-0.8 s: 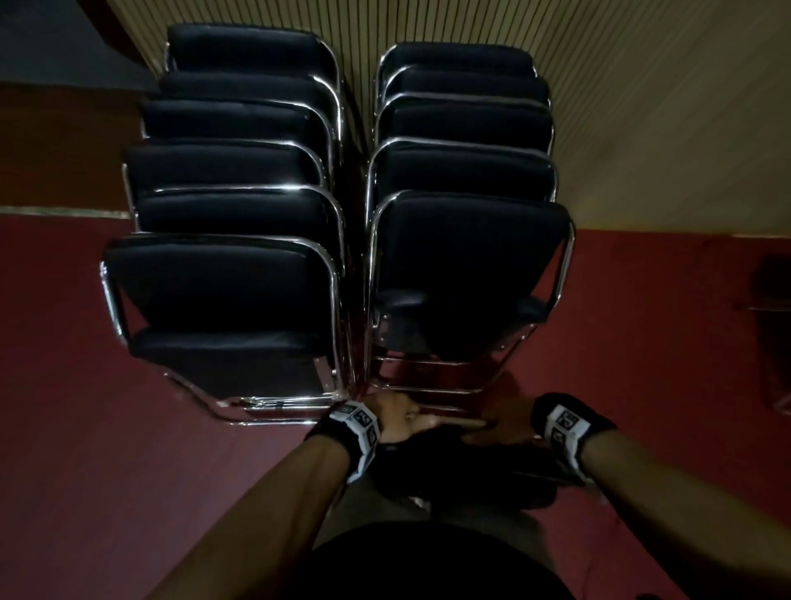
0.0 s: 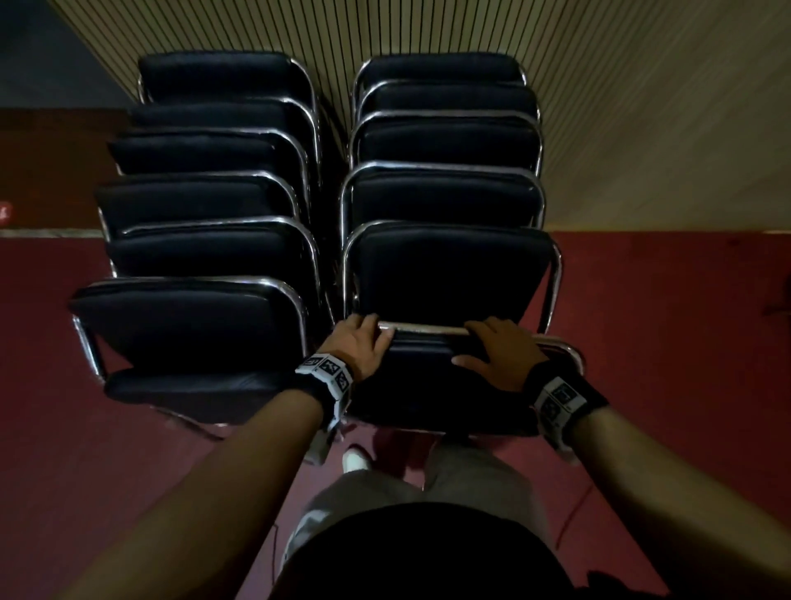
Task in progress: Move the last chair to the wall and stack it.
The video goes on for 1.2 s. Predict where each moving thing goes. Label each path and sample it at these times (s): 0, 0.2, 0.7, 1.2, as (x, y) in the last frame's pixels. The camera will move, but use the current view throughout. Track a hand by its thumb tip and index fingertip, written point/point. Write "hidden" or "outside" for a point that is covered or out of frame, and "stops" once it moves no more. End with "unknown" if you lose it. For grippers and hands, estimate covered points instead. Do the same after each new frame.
black folding chair with chrome frame: (447, 381) (448, 349) (443, 348) (417, 359)
left hand: (392, 329)/(374, 316) (390, 328)/(379, 294) (354, 323)/(358, 320) (335, 307)/(345, 308)
right hand: (454, 358)/(469, 323) (471, 323)/(478, 284) (480, 328)/(487, 282) (452, 345)/(460, 303)

